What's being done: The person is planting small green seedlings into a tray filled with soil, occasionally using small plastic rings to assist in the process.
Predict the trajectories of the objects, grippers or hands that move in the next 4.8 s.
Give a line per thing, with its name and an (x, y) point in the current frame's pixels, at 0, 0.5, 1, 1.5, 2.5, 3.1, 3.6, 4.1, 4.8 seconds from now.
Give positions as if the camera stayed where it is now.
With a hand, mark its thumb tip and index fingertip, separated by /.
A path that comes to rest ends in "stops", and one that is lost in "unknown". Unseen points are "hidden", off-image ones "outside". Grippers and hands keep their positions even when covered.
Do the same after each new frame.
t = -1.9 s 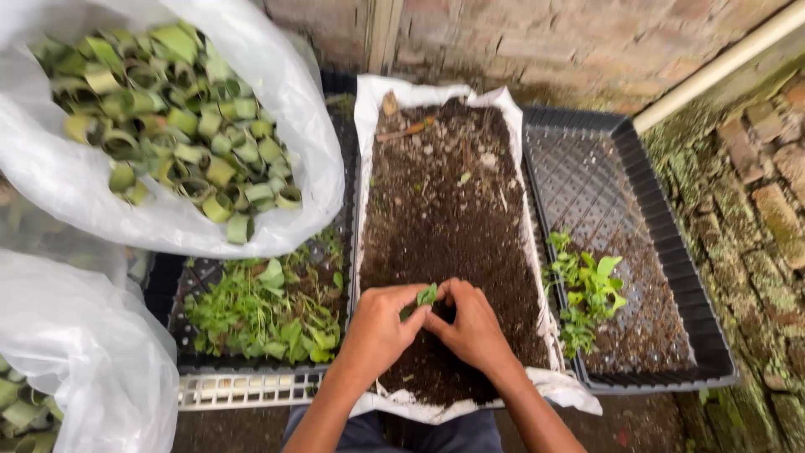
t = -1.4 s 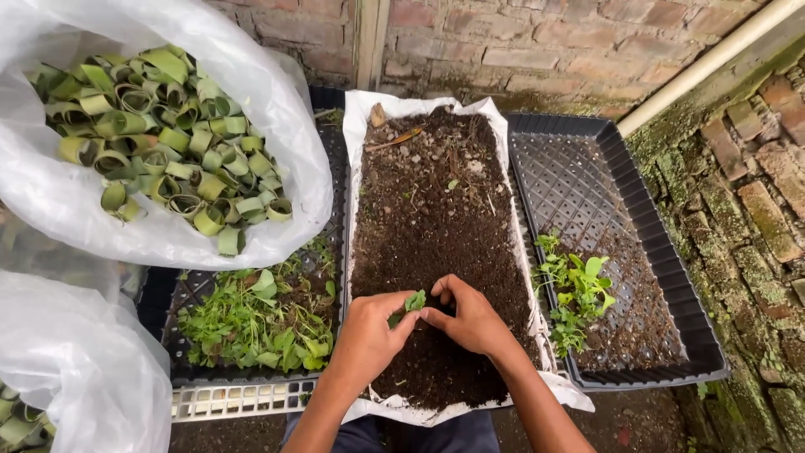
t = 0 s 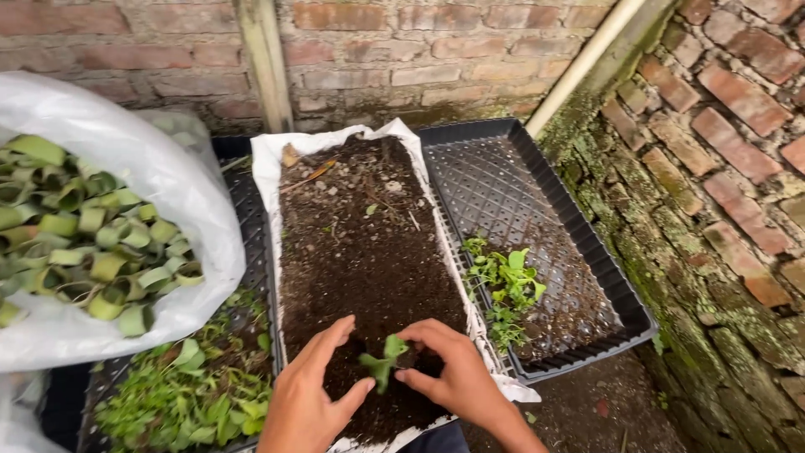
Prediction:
small green seedling in a leaf-ring pot: (387, 360) (554, 300) (536, 306) (515, 301) stops
green rolled leaf ring: hidden hidden hidden hidden (180, 263) (369, 409) (365, 419) (369, 432) (374, 445)
left hand: (370, 379)/(353, 313) (361, 399)/(344, 338) (362, 401)/(344, 341) (411, 347)/(401, 351) (175, 288)/(185, 292) (363, 417)/(379, 403) (368, 428)/(378, 426) (367, 448)/(375, 439) unknown
right hand: (399, 372)/(395, 339) (550, 322)/(548, 297) (543, 315)/(539, 295) (470, 310)/(470, 294) (424, 370)/(424, 344) (379, 414)/(349, 381) (350, 425)/(347, 374) (349, 444)/(334, 390) (382, 446)/(377, 441)

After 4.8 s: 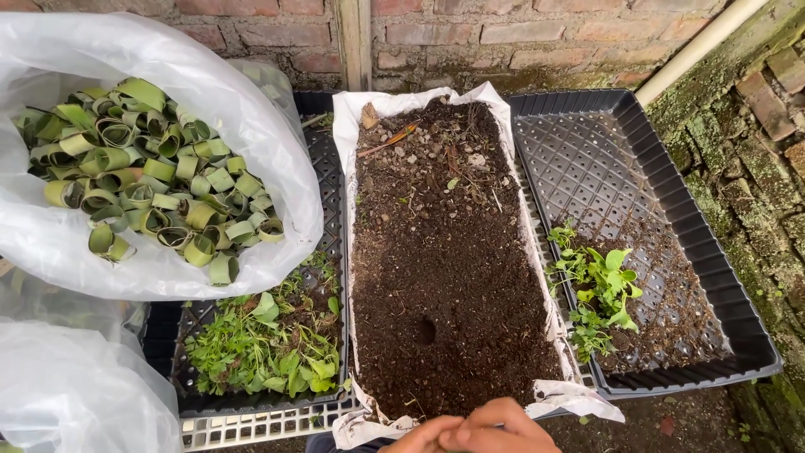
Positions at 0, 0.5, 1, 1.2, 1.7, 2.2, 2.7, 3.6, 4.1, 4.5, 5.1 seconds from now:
green rolled leaf ring: (438, 440) (441, 450) (441, 447) (437, 443) (450, 412) (449, 420) (449, 434) (454, 434) (457, 439) (467, 444) (464, 426)
right hand: (452, 450)/(447, 445) (435, 436)/(441, 412) (430, 433)/(422, 430) (431, 425)/(422, 428) (457, 409)/(443, 392) (454, 414)/(438, 401) (447, 412)/(438, 409) (455, 422)/(438, 409) (464, 430)/(442, 410) (466, 430)/(446, 416) (474, 425)/(435, 418)

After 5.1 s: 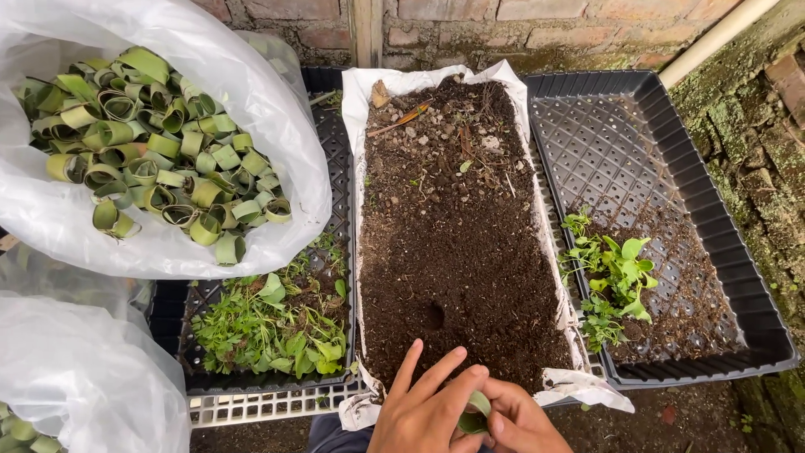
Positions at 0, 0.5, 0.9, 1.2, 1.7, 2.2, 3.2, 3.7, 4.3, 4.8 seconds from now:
green rolled leaf ring: (473, 413) (474, 423) (468, 423) (468, 418) (472, 428) (463, 429) (476, 448) (469, 414) (459, 417) (391, 391)
left hand: (484, 430)/(479, 372) (494, 432)/(488, 388) (458, 415)/(474, 400) (447, 400)/(472, 404) (476, 432)/(487, 408) (450, 420)/(455, 407) (467, 430)/(468, 429) (461, 398)/(466, 418) (442, 396)/(444, 408) (377, 385)/(377, 401)
right hand: (484, 413)/(442, 403) (486, 419)/(448, 422) (470, 436)/(439, 419) (467, 430)/(438, 406) (472, 427)/(436, 402) outside/(465, 399) (469, 448)/(457, 426) (477, 426)/(465, 403) (450, 451)/(444, 396) (409, 444)/(395, 414)

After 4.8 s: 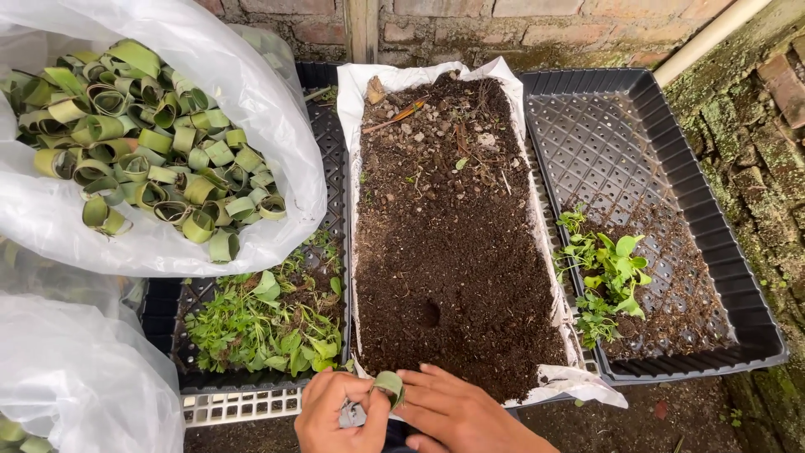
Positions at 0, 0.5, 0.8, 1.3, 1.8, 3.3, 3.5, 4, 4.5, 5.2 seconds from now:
green rolled leaf ring: (389, 388) (374, 393) (373, 394) (369, 396) (372, 400) (371, 399) (373, 400) (372, 401) (379, 398) (391, 405)
left hand: (374, 381)/(374, 397) (357, 393)/(362, 398) (356, 392)/(360, 405) (352, 394)/(355, 407) (356, 397)/(361, 411) (355, 398)/(357, 408) (355, 399)/(360, 406) (356, 402)/(360, 411) (364, 399)/(366, 404) (382, 405)/(379, 407)
right hand: (406, 440)/(392, 410) (475, 294)/(473, 266) (436, 308)/(440, 263) (396, 369)/(388, 361) (451, 240)/(450, 197) (446, 395)/(436, 384) (447, 390)/(441, 384) (488, 246)/(479, 217) (433, 287)/(426, 277) (407, 288)/(394, 283)

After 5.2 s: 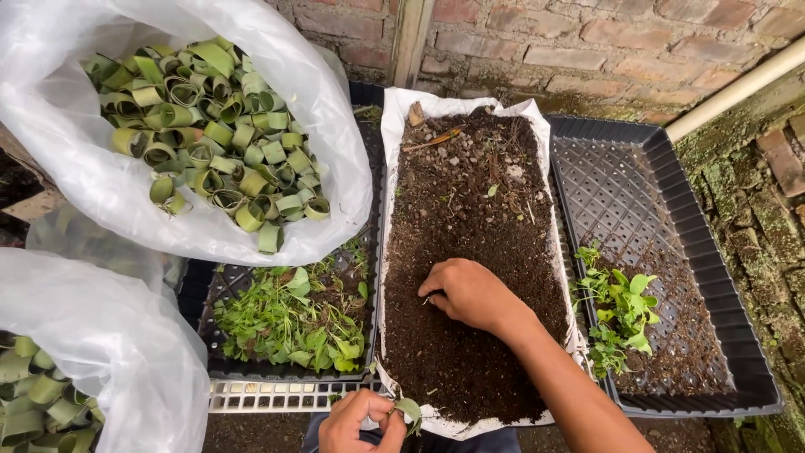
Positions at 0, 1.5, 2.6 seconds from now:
green rolled leaf ring: (407, 413) (416, 417) (425, 416)
left hand: (398, 411)/(396, 414) (406, 413)/(403, 423) (411, 417)/(409, 426)
right hand: (432, 300)/(420, 294) (514, 328)/(505, 325) (429, 305)/(425, 302)

